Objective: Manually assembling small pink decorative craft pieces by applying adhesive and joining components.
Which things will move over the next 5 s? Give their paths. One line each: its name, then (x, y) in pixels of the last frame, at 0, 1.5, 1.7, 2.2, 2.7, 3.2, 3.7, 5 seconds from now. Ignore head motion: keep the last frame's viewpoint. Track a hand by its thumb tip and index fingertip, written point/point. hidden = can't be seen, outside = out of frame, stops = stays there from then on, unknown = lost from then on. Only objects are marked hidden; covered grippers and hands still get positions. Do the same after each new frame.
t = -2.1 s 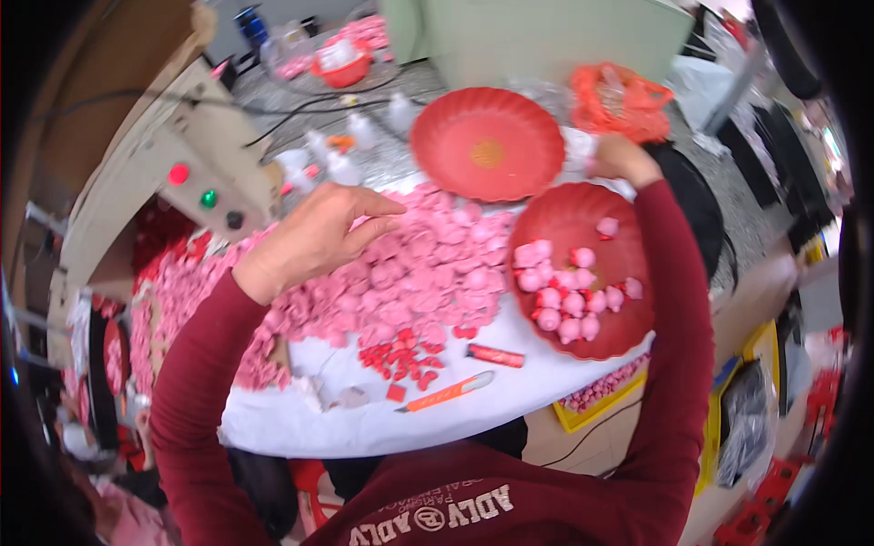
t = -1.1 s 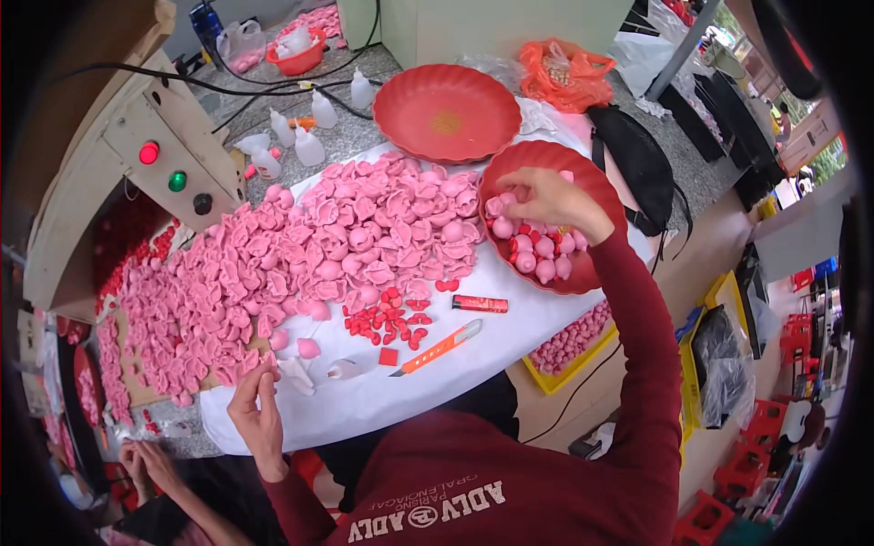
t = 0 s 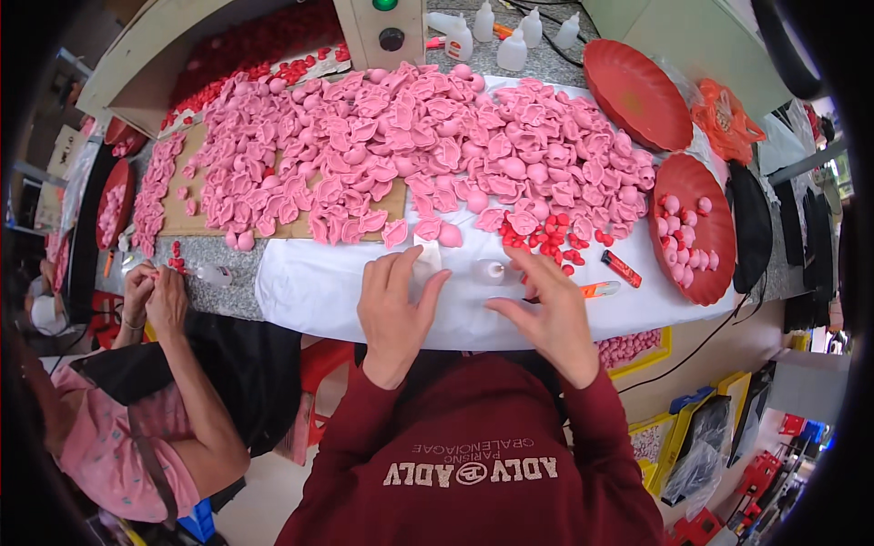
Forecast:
pink plastic shell half: (449, 235) (482, 322) (484, 319) (496, 326) (497, 334) (498, 332) (504, 348) (466, 316)
small red plastic feet piece: hidden hidden (547, 262) (515, 326) (513, 334) (513, 340) (520, 356) (453, 321)
translucent glue bottle: (490, 272) (490, 272) (490, 272) (490, 272) (490, 272) (490, 272) (490, 272) (525, 284)
crumpled white tissue: (427, 255) (451, 288) stops
left hand: (433, 273)/(428, 257) (459, 327)/(474, 299) (470, 328)/(479, 292) (496, 353)/(494, 311) (490, 344)/(496, 319) (498, 343)/(503, 319) (510, 354)/(512, 323) (448, 320)/(461, 295)
right hand: (510, 291)/(520, 254) (552, 264)/(552, 244) (549, 278)/(558, 266) (506, 344)/(518, 311) (507, 345)/(512, 318) (504, 359)/(516, 327) (515, 365)/(519, 337) (512, 296)/(519, 267)

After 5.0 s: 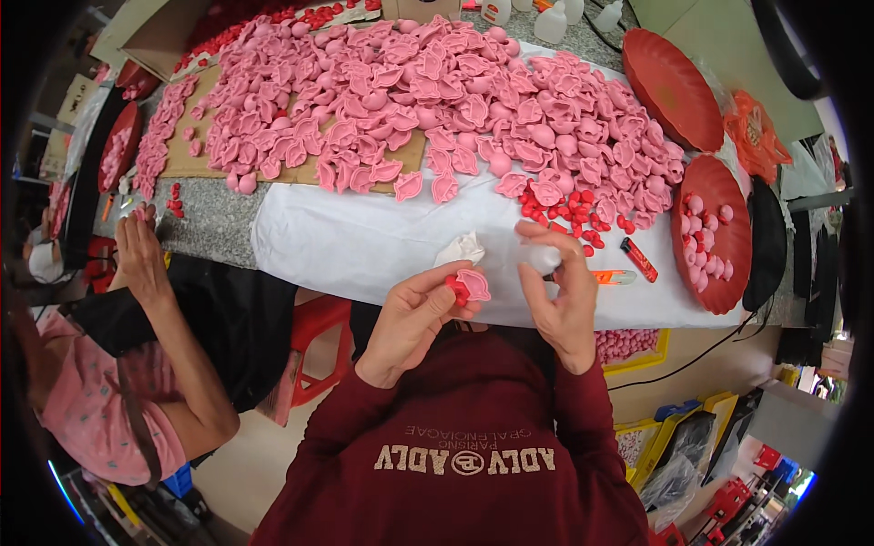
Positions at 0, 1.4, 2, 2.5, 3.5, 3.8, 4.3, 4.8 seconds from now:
pink plastic shell half: (472, 285) (490, 297) (500, 296) (489, 276) (482, 281) (483, 285) (485, 288) (481, 282)
small red plastic feet piece: (457, 289) (472, 291) (483, 289) (471, 275) (468, 285) stops
translucent glue bottle: (541, 258) (551, 296) (531, 311) (576, 292) (560, 310) (566, 307) stops
left hand: (453, 287)/(469, 262) (486, 301)/(496, 275) (491, 301)/(493, 285) (467, 277)/(483, 251) (457, 273)/(484, 257) (453, 277)/(483, 260) (454, 279)/(486, 264) (451, 278)/(481, 258)
right hand: (524, 269)/(535, 239) (542, 305)/(549, 265) (505, 305)/(514, 287) (564, 295)/(575, 264) (548, 312)/(545, 290) (556, 308)/(553, 283) stops

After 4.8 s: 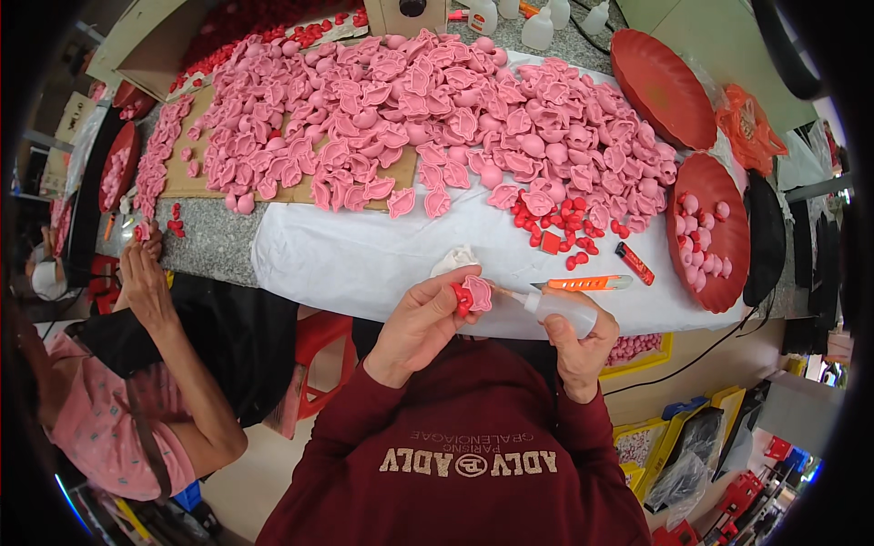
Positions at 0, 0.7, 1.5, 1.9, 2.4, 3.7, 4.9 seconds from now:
pink plastic shell half: (477, 293) (465, 280) (462, 280) (456, 289) (462, 311) (493, 309) (504, 319)
small red plastic feet piece: (462, 299) (452, 290) (447, 289) (441, 296) (446, 316) (478, 316) (512, 334)
translucent glue bottle: (564, 314) (561, 327) (563, 326) (551, 278) (495, 249) stops
pink plastic shell half: (538, 202) (538, 202) (538, 202) (538, 202) (538, 202) (530, 291) (516, 320)
left hand: (446, 290)/(476, 270) (434, 282)/(461, 255) (428, 280)/(460, 256) (424, 289)/(455, 265) (435, 313)/(460, 286) (470, 311)/(490, 286) (491, 323)/(498, 321)
right hand: (550, 315)/(550, 289) (546, 331)/(549, 301) (551, 328)/(551, 302) (529, 285)/(538, 257) (571, 260)/(577, 240) (535, 309)/(537, 275) (509, 340)/(516, 302)

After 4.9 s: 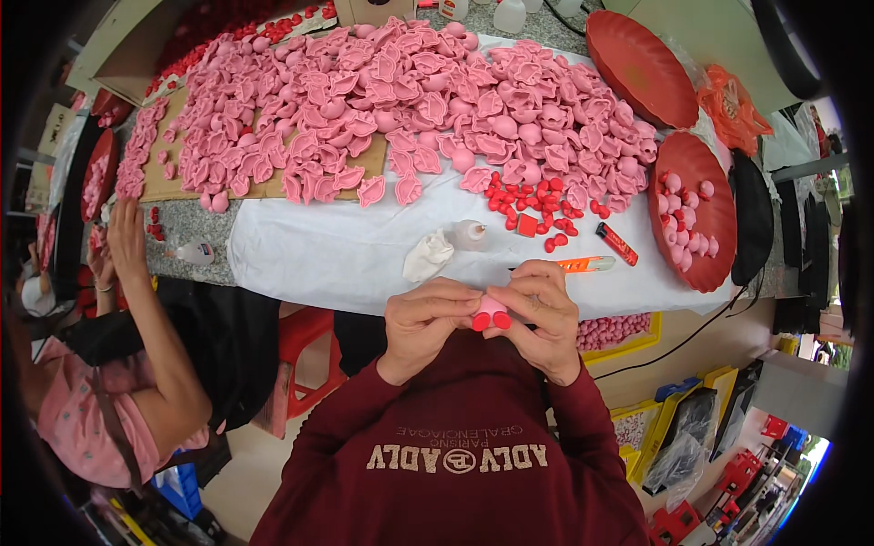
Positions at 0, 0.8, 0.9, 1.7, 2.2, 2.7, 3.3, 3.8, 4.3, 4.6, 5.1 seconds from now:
pink plastic shell half: (483, 306) (464, 302) (463, 304) (477, 308) (466, 301) (465, 302) (467, 289) stops
small red plastic feet piece: (492, 321) (457, 311) (457, 313) (482, 320) (458, 307) (455, 306) (478, 299) (460, 294) (458, 297) (458, 294) (460, 290)
pink plastic shell half: (494, 306) (477, 306) (476, 308) (494, 310) (480, 309) (477, 310) (483, 290) (478, 300) stops
left hand: (470, 310)/(477, 308) (448, 301)/(446, 299) (451, 301)/(449, 299) (463, 309)/(459, 309) (451, 295)/(450, 297) (455, 298)/(451, 299) (474, 311)/(458, 268) (466, 312)/(465, 278) (459, 314)/(464, 281) (458, 311)/(465, 278) (457, 307)/(466, 275)
right hand: (489, 327)/(494, 288) (469, 337)/(489, 293) (470, 337)/(490, 297) (482, 332)/(492, 292) (473, 327)/(493, 296) (470, 329)/(494, 297) (482, 308)/(492, 280) (482, 314)/(492, 294) stops

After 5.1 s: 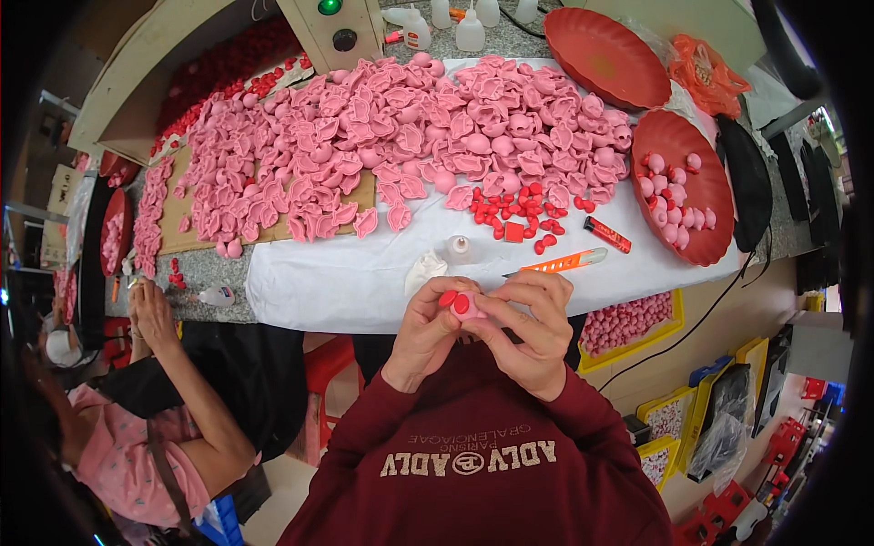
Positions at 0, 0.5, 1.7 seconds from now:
pink plastic shell half: (460, 303) (476, 304) (478, 308)
small red plastic feet piece: (455, 302) (483, 309) (494, 316)
pink plastic shell half: (470, 306) (489, 302) (487, 305)
left hand: (455, 318)/(462, 288) (480, 324)/(475, 292) (479, 322)/(468, 287)
right hand: (475, 324)/(484, 298) (494, 320)/(497, 297) (491, 324)/(494, 296)

